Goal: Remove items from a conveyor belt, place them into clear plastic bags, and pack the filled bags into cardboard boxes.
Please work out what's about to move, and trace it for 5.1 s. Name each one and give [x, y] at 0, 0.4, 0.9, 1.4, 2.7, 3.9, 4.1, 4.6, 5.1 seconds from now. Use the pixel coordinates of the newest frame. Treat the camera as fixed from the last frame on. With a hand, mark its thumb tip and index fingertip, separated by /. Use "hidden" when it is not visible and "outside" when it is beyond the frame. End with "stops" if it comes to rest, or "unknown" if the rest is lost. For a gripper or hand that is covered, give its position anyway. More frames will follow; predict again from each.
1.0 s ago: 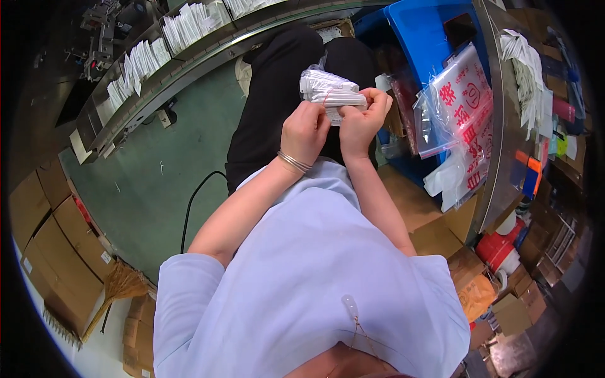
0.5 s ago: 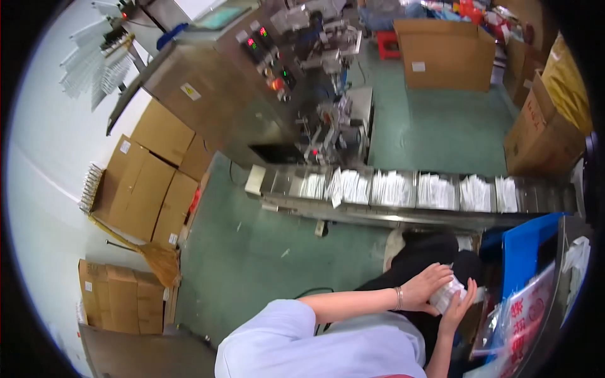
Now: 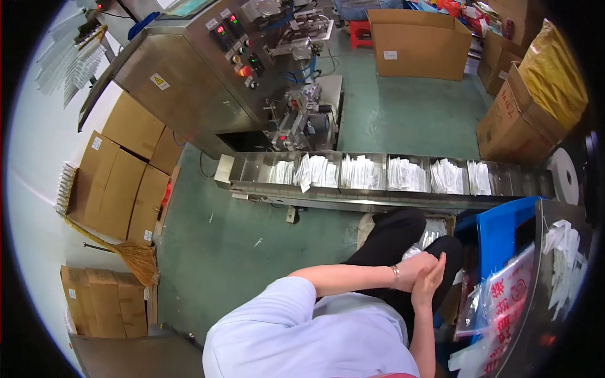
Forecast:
clear plastic bag of white paper-wrapped sticks: [414, 255] [427, 265] [429, 263] [426, 263] [429, 254] [425, 257] [423, 257] [423, 253] [424, 249]
left hand: [425, 291]/[439, 270] [426, 284]/[433, 248] [427, 278]/[426, 249] [417, 255]/[420, 250] [433, 236]/[433, 232] [418, 280]/[425, 283] [417, 284]/[425, 286] [418, 281]/[425, 282] [422, 268]/[431, 271]
right hand: [431, 266]/[447, 254] [441, 270]/[441, 272] [439, 276]/[438, 285] [421, 271]/[426, 272] [413, 275]/[417, 276] [421, 283]/[423, 284] [421, 281]/[422, 282] [423, 270]/[424, 272] [430, 258]/[429, 261]

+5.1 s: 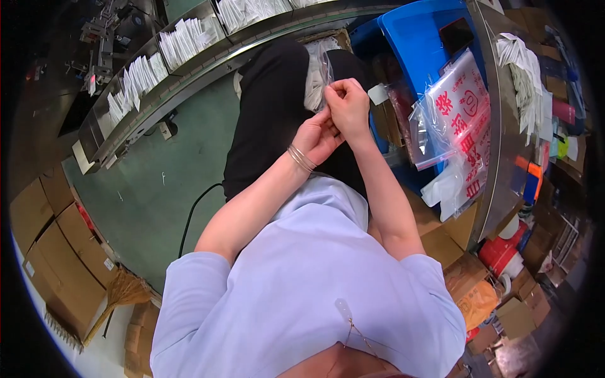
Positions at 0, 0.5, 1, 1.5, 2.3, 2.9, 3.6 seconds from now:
clear plastic bag of white paper-wrapped sticks: [318, 81] [325, 90] [326, 90] [340, 110] [424, 184] [437, 234] [422, 211]
left hand: [328, 105]/[342, 104] [336, 117]/[343, 124] [337, 120]/[348, 123] [290, 84]/[291, 89] [432, 173]/[434, 181] [392, 172]/[397, 166] [380, 174]/[382, 159]
right hand: [331, 89]/[333, 94] [336, 85]/[339, 88] [337, 59]/[338, 63] [369, 103]/[369, 106] [427, 233]/[448, 223] [428, 234]/[437, 244] [422, 211]/[426, 213]

